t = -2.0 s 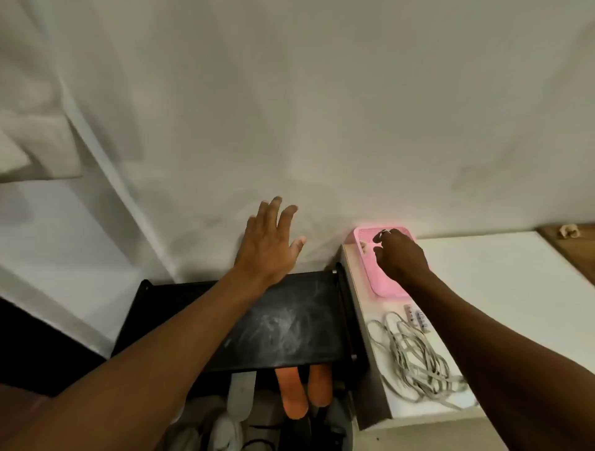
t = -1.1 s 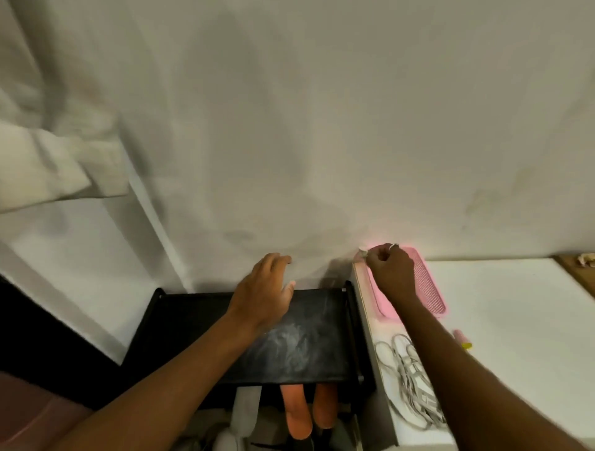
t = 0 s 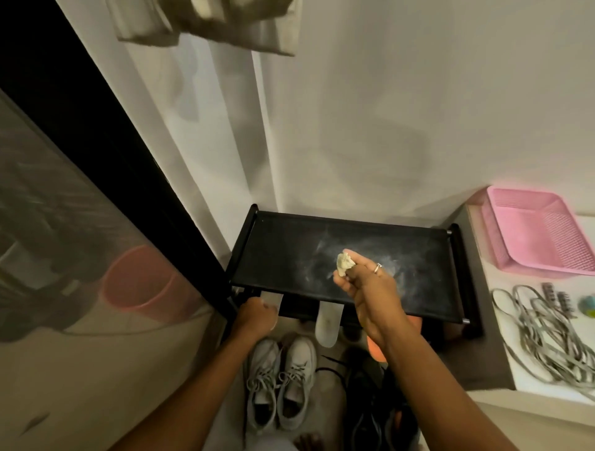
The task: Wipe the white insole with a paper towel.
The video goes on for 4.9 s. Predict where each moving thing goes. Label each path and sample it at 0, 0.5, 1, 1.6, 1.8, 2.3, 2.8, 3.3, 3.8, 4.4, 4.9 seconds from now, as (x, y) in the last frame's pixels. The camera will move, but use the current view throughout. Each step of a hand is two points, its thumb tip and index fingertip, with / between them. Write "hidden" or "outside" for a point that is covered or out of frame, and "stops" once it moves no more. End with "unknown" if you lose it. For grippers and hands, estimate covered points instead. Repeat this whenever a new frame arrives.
crumpled paper towel: (345, 264) (329, 263) (327, 265) (322, 282) (356, 299) hidden hidden hidden hidden hidden hidden
white insole: (271, 302) (274, 308) (279, 311) (293, 423) hidden hidden hidden hidden hidden hidden hidden
left hand: (269, 308)/(268, 317) (266, 296)/(259, 298) (277, 316)/(279, 317) (277, 349)/(292, 338) (320, 328)/(374, 321) unknown
right hand: (348, 265)/(343, 255) (336, 270)/(328, 257) (335, 267)/(328, 260) (336, 289)/(330, 278) (388, 314)/(363, 281) unknown

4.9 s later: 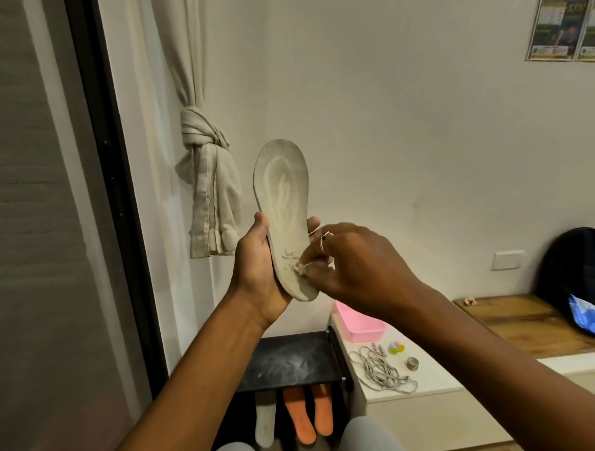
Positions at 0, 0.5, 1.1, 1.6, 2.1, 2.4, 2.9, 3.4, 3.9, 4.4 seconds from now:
crumpled paper towel: (300, 269) (290, 266) (301, 262) (296, 251) (291, 260) (302, 215) (301, 248) (311, 237) (298, 251) (313, 219)
white insole: (285, 220) (291, 223) (291, 225) (299, 227) (301, 228) (317, 235) (311, 230) (317, 240) (308, 241) (321, 263)
left hand: (259, 214)/(313, 220) (262, 215)/(312, 223) (265, 214)/(310, 217) (271, 215)/(317, 221) (277, 215)/(327, 227) (293, 218)/(336, 215) (288, 218)/(338, 223) (295, 219)/(339, 218) (275, 215)/(327, 222) (289, 219)/(340, 231)
right hand: (305, 265)/(300, 260) (296, 265)/(291, 261) (306, 258)/(304, 256) (301, 250)/(295, 247) (297, 256)/(289, 252) (311, 210)/(303, 210) (310, 246)/(303, 240) (314, 226)/(307, 221) (301, 257)/(294, 243) (322, 221)/(313, 217)

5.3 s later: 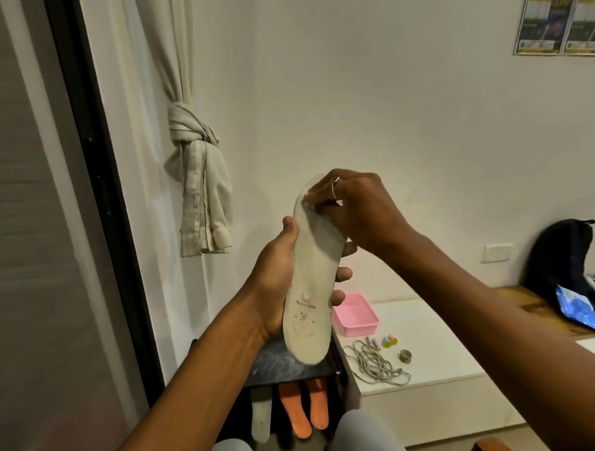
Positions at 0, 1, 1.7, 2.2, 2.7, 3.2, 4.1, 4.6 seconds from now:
crumpled paper towel: (308, 204) (289, 224) (292, 247) (302, 235) (318, 188) (301, 191) (275, 215) (280, 211)
white insole: (315, 266) (299, 253) (296, 257) (303, 256) (306, 257) (305, 258) (289, 262) (293, 263)
left hand: (292, 213)/(345, 234) (279, 203)/(331, 225) (278, 205)/(331, 232) (283, 205)/(335, 229) (283, 203)/(341, 225) (286, 206)/(337, 228) (267, 200)/(307, 206) (270, 202)/(313, 209)
right hand: (321, 207)/(308, 201) (306, 230)/(295, 227) (312, 252)/(294, 250) (323, 239)/(306, 238) (329, 191)/(318, 188) (317, 194)/(304, 189) (287, 221)/(280, 217) (288, 220)/(281, 214)

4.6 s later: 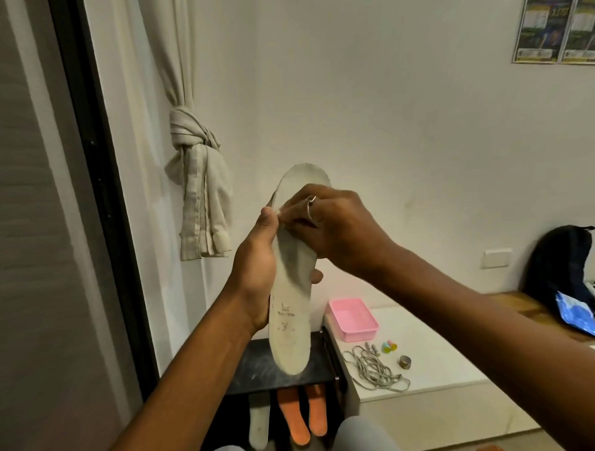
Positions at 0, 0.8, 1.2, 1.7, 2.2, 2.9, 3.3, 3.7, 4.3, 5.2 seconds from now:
crumpled paper towel: (281, 216) (283, 193) (294, 208) (311, 206) (306, 209) (320, 194) (323, 198) (317, 211) (303, 207) (321, 180)
white insole: (294, 268) (296, 267) (297, 267) (301, 269) (300, 270) (301, 271) (302, 272) (300, 271) (300, 270) (310, 273)
left hand: (271, 207)/(314, 214) (276, 206)/(315, 213) (278, 204)/(307, 196) (283, 205)/(309, 191) (279, 206)/(311, 197) (284, 206)/(313, 193) (286, 206)/(319, 195) (283, 204)/(316, 198) (284, 205)/(319, 203) (292, 206)/(319, 191)
right hand: (289, 225)/(282, 219) (295, 195)/(284, 189) (305, 216)/(297, 209) (329, 206)/(314, 204) (323, 209)/(309, 208) (337, 194)/(321, 194) (336, 196)/(324, 196) (328, 213)/(318, 213) (321, 207)/(309, 205) (334, 180)/(328, 175)

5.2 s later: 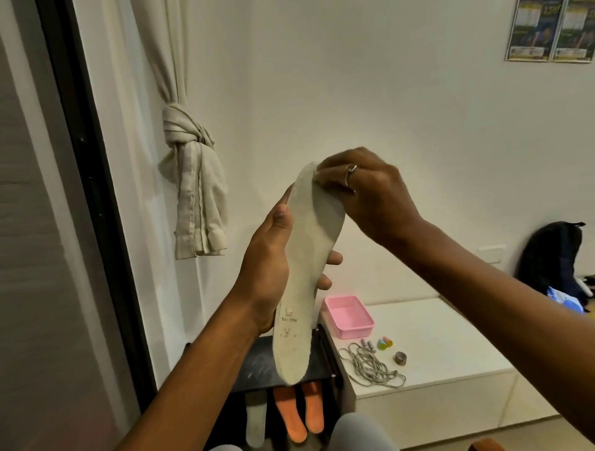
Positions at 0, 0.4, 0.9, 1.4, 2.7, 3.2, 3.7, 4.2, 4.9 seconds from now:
crumpled paper towel: (316, 177) (305, 206) (285, 196) (314, 171) (299, 239) (311, 216) (327, 203) (309, 233) (336, 195)
left hand: (286, 203)/(314, 188) (283, 203)/(310, 187) (281, 204)/(318, 205) (294, 206)/(324, 195) (285, 201)/(314, 197) (288, 203)/(319, 198) (290, 203)/(320, 194) (287, 203)/(319, 199) (293, 204)/(324, 207)
right hand: (329, 177)/(322, 172) (319, 209)/(309, 203) (299, 201)/(291, 194) (326, 172)/(318, 166) (320, 248)/(305, 252) (330, 223)/(313, 223) (339, 206)/(327, 207) (324, 242)/(312, 244) (346, 194)/(336, 194)

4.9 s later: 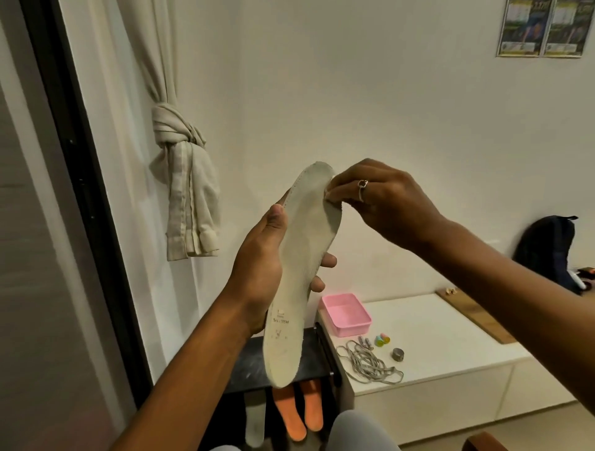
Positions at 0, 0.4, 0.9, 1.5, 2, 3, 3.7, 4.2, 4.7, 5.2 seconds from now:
crumpled paper towel: (328, 193) (322, 180) (289, 208) (286, 208) (302, 202) (313, 207) (257, 242) (251, 241) (258, 222) (280, 235)
white insole: (297, 272) (301, 275) (297, 272) (290, 261) (292, 265) (285, 256) (273, 251) (273, 252) (277, 253) (283, 247)
left hand: (284, 203)/(316, 205) (285, 206)/(325, 214) (282, 204)/(318, 212) (261, 200)/(302, 198) (266, 201)/(307, 201) (281, 212)/(308, 215) (245, 203)/(301, 219) (243, 204)/(302, 220) (251, 199)/(300, 210) (255, 197)/(304, 210)
right hand: (338, 192)/(328, 192) (334, 180)/(325, 175) (302, 213)/(296, 204) (299, 216)/(292, 209) (323, 204)/(306, 202) (329, 206)/(319, 206) (272, 245)/(264, 238) (265, 244)/(259, 236) (270, 225)/(261, 217) (299, 235)/(285, 230)

